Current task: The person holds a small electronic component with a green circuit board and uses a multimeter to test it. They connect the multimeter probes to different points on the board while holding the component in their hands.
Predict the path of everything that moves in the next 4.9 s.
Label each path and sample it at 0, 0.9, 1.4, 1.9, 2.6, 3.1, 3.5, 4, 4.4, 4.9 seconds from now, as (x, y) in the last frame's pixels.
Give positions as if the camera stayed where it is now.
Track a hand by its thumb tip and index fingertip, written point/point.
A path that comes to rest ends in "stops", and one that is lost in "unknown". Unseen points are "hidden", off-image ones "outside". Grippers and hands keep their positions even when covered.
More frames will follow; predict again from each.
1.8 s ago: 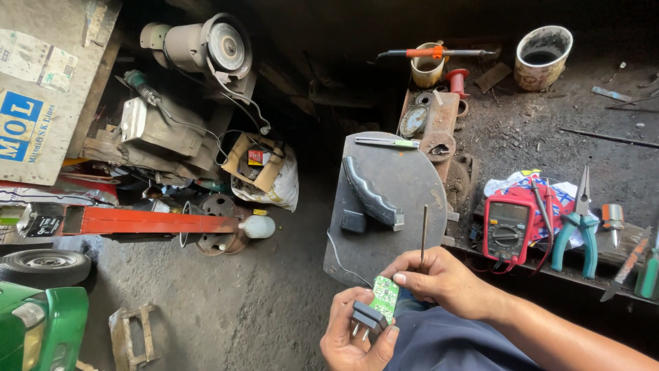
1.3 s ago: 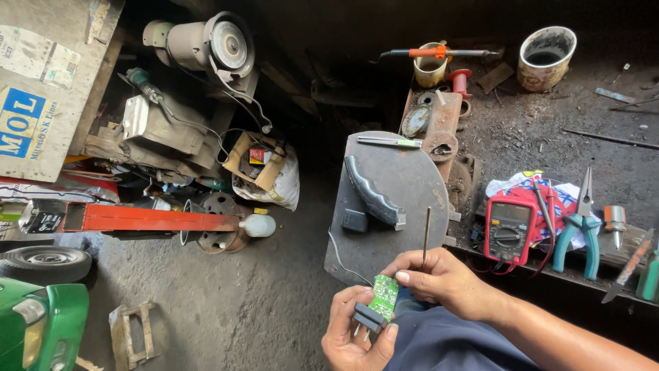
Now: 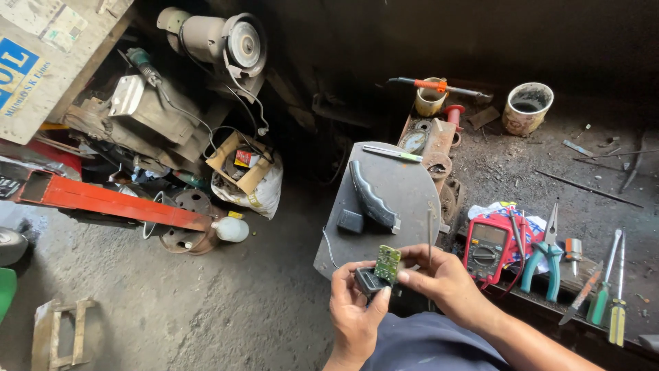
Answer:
green circuit board: (387, 263) (382, 263) (398, 248) stops
black charger plug casing: (370, 282) (367, 283) (336, 261) (342, 265) (332, 240) (391, 167) (387, 177) stops
thin metal rod: (429, 242) (415, 260) (407, 270) (399, 269) (415, 270) (435, 250) (413, 195) (402, 208) stops
left hand: (387, 291)/(365, 266) (378, 293)/(367, 265) (331, 270)/(331, 241) (329, 269)/(344, 250) (321, 228)/(333, 222) (380, 155)/(380, 155) (381, 167)/(383, 156) (381, 168)/(379, 148) (367, 253)/(367, 237) (382, 277)/(380, 263)
right hand: (399, 276)/(394, 256) (400, 281)/(397, 284) (399, 274)/(399, 275) (398, 277)/(412, 266) (412, 285)/(419, 275) (432, 266)/(435, 258) (412, 228)/(420, 211) (519, 250)/(525, 244) (524, 239)/(527, 237) (524, 245)/(531, 244)

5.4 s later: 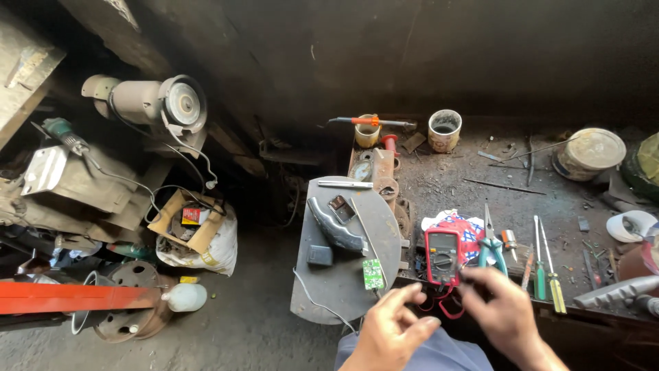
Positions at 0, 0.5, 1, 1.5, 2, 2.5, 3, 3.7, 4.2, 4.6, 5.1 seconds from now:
red multimeter probe: (456, 280) (412, 317) (344, 309) (346, 319) (364, 335) (390, 336) (345, 340) (347, 305) (349, 300) stops
black multimeter probe: (456, 268) (404, 306) (347, 298) (354, 306) (369, 317) (401, 310) (393, 299) (394, 304) (397, 301) (410, 293) (408, 288)
left hand: (433, 322)/(421, 288) (404, 304)/(408, 309) (349, 308)/(359, 310) (355, 315)/(357, 310) (373, 327)/(375, 320) (404, 331)/(404, 331) (339, 331)/(342, 322) (358, 296)/(356, 277) (359, 289)/(360, 273) stops
right hand: (463, 289)/(462, 274) (444, 277)/(443, 266) (436, 265)/(449, 269) (435, 264)/(451, 267) (437, 267)/(448, 268) (408, 326)/(396, 313) (384, 301)/(378, 293) (389, 302)/(378, 298) (392, 300)/(379, 293) (402, 293)/(389, 271) (390, 287)/(381, 275)

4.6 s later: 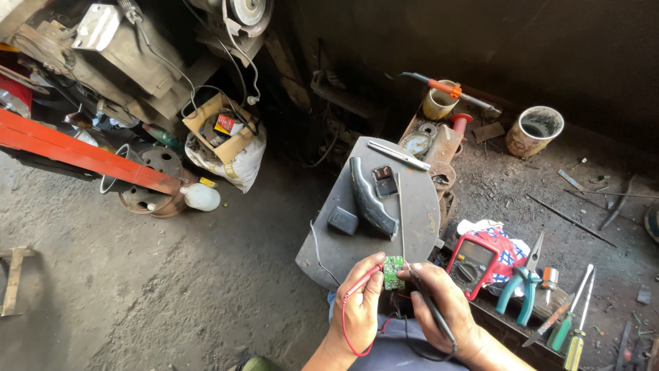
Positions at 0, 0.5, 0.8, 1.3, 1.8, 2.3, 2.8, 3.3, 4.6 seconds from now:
black multimeter probe: (429, 302) (430, 298) (430, 296) (428, 288) stops
right hand: (418, 296)/(415, 269) (409, 286)/(405, 270) (408, 283)/(403, 267) (405, 278)/(401, 264) stops

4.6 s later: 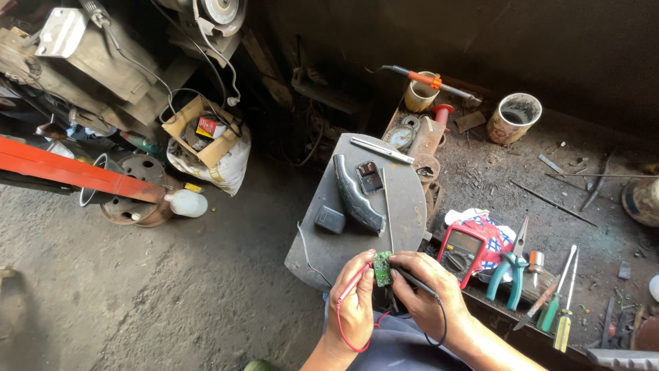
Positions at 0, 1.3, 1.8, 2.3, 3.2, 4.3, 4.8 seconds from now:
black multimeter probe: (417, 283) (430, 275) (428, 275) (428, 276) (431, 277) (425, 283) (425, 283)

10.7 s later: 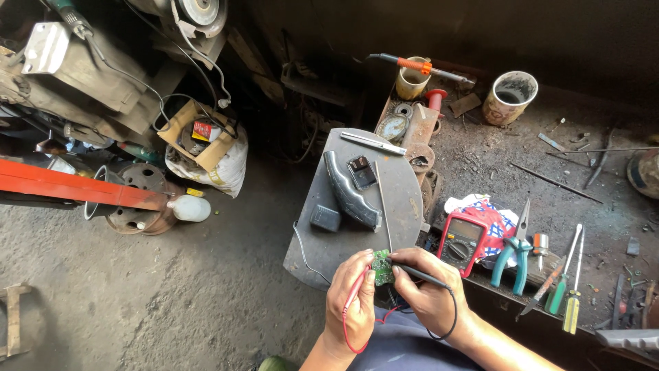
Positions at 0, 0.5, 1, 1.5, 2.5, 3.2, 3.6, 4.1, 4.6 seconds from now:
red multimeter probe: (356, 289) (356, 289) (356, 289) (357, 289) (357, 289) (357, 290) (371, 297) (378, 298) (377, 297)
black multimeter probe: (422, 276) (423, 277) (423, 279) (422, 279) (425, 279) (425, 279) (427, 303) (474, 278) hidden
left hand: (367, 274)/(371, 258) (368, 275)/(372, 258) (368, 275)/(372, 258) (368, 274)/(372, 258) (369, 274)/(371, 258) (368, 276)/(372, 260) (380, 272)/(379, 258) stops
right hand: (397, 269)/(391, 257) (397, 270)/(391, 259) (397, 271)/(390, 261) (397, 272)/(391, 262) (400, 273)/(392, 263) (399, 274)/(392, 262) (402, 287)/(390, 273) (472, 277)/(470, 261) (455, 252)/(465, 256)

